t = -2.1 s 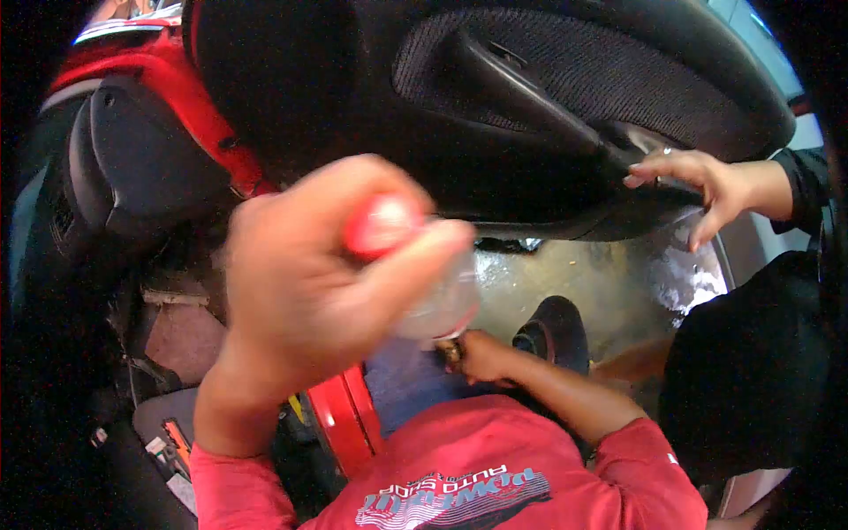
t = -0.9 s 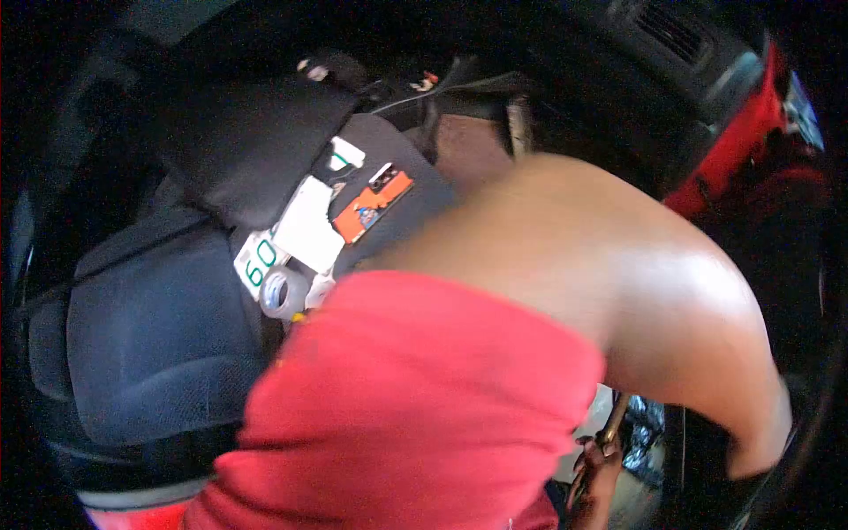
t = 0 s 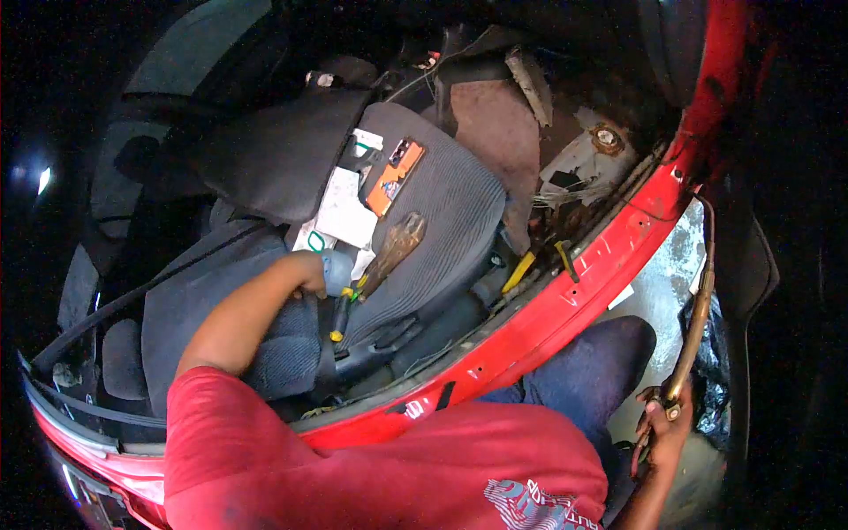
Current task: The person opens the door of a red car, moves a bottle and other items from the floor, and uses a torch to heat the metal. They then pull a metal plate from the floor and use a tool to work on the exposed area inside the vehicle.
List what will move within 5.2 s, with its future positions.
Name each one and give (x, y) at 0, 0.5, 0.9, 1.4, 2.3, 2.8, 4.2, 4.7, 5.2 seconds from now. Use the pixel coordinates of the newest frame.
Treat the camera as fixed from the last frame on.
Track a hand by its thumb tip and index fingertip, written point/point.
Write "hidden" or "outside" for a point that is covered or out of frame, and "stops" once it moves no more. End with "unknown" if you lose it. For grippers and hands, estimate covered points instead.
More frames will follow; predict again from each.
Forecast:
brass welding torch: (696, 329) (685, 341) (680, 312) (637, 273) hidden hidden (655, 325) (675, 345) (656, 350)
left hand: (326, 296)/(315, 285) (337, 251)/(334, 244) (362, 222)/(353, 187) (485, 197)/(481, 156) unknown
right hand: (651, 397)/(668, 374) (650, 394)/(662, 388) (644, 390)/(661, 371) (621, 338)/(647, 303) unknown

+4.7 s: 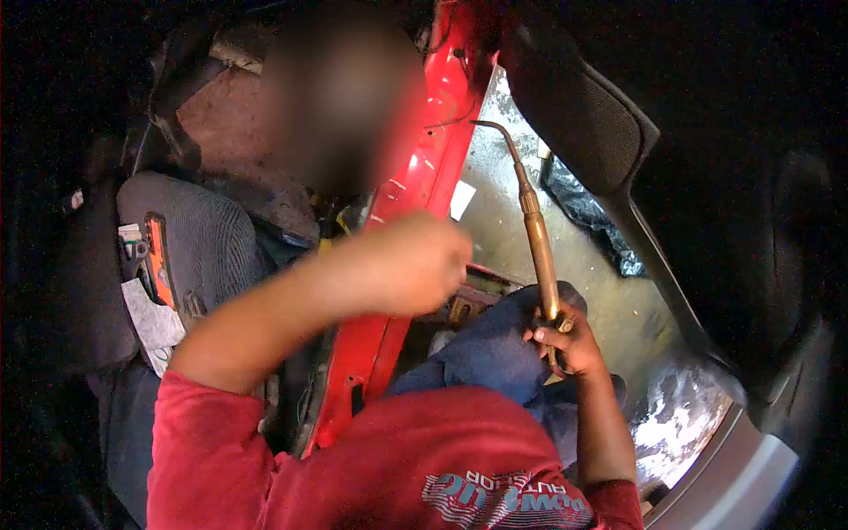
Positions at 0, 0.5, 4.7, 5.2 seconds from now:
brass welding torch: (538, 241) (517, 257) hidden hidden
left hand: (441, 267)/(442, 262) (487, 285)/(491, 282) unknown

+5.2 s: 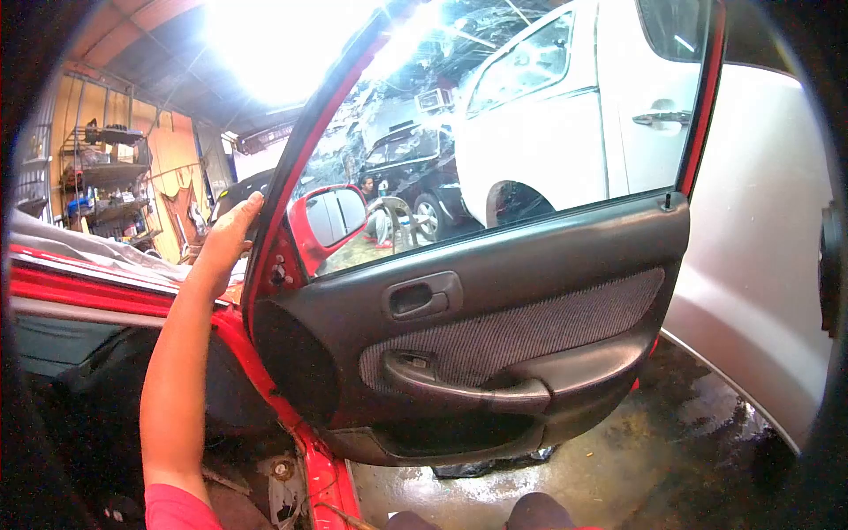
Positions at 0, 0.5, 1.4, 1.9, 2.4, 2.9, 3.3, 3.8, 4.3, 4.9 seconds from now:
brass welding torch: hidden (355, 524) outside outside outside (339, 524) outside outside (327, 528) (344, 529)

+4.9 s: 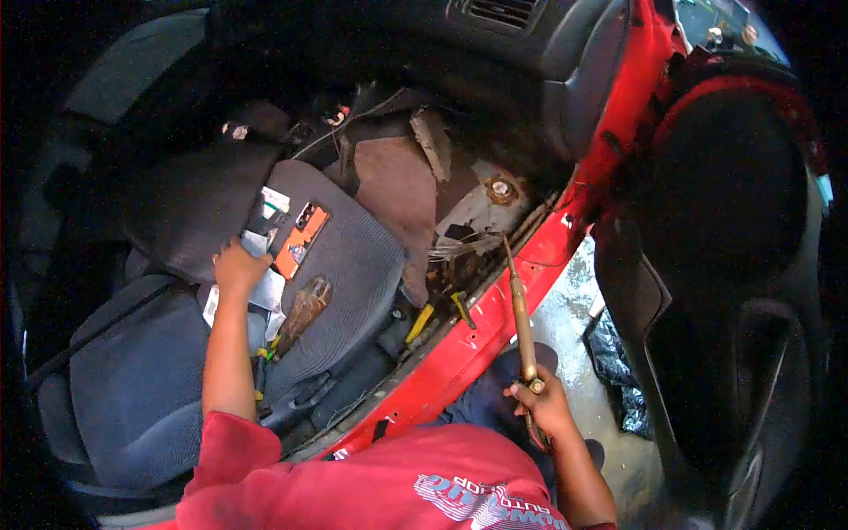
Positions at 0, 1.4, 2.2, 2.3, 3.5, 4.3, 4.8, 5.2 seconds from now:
brass welding torch: (523, 331) (487, 262) (483, 244) (478, 241) stops
square metal plate: (264, 281) (481, 189) (460, 166) (459, 163) (460, 174) (534, 191) (538, 193) (541, 195)
small blue lighter: hidden hidden hidden hidden hidden hidden (693, 422) (675, 410)
left hand: (265, 254)/(235, 240) (474, 154)/(477, 153) (446, 141)/(446, 140) (442, 143)/(444, 140) (445, 153)/(441, 143) (530, 172)/(523, 161) stops
right hand: (513, 386)/(519, 373) (486, 295)/(506, 271) (488, 277)/(516, 256) (489, 286)/(518, 253) unknown

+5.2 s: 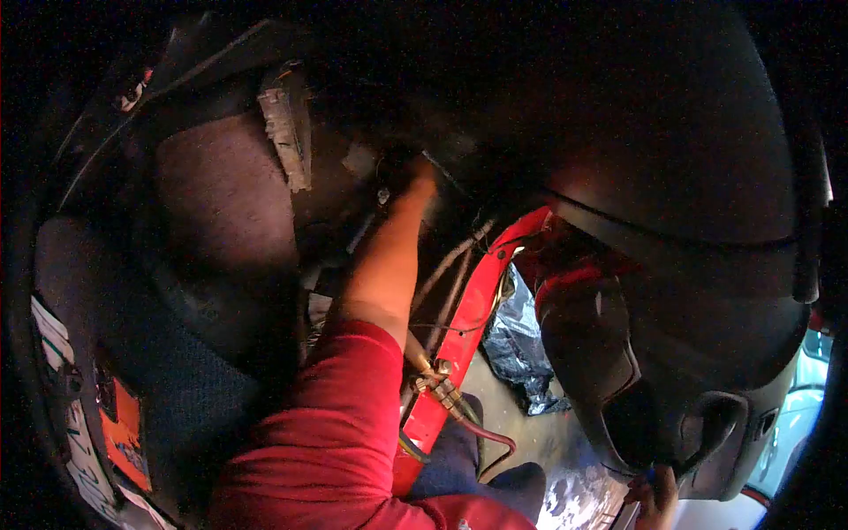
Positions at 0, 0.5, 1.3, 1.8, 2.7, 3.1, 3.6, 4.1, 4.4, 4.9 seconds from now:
brass welding torch: (416, 354) (416, 354) (416, 354) (416, 354) (416, 354) (416, 354) (416, 354) (416, 354) (416, 354) (393, 338)
small blue lighter: (651, 474) (644, 482) (637, 481) (634, 483) (627, 488) (624, 486) (621, 487) (585, 443) (506, 334) (439, 155)
left hand: (427, 161)/(416, 143) (431, 166)/(420, 147) (431, 170)/(416, 151) (430, 174)/(414, 154) (435, 169)/(414, 149) (436, 175)/(418, 154) (441, 191)/(430, 172) (418, 207)/(423, 186) (505, 355)/(504, 315) (451, 165)/(431, 185)
right hand: (646, 487)/(649, 473) (642, 491)/(638, 485) (634, 492)/(633, 484) (633, 493)/(632, 485) (624, 498)/(626, 482) (625, 496)/(625, 483) (622, 498)/(622, 485) (585, 450)/(588, 440) (504, 350)/(511, 335) (417, 393)/(422, 367)

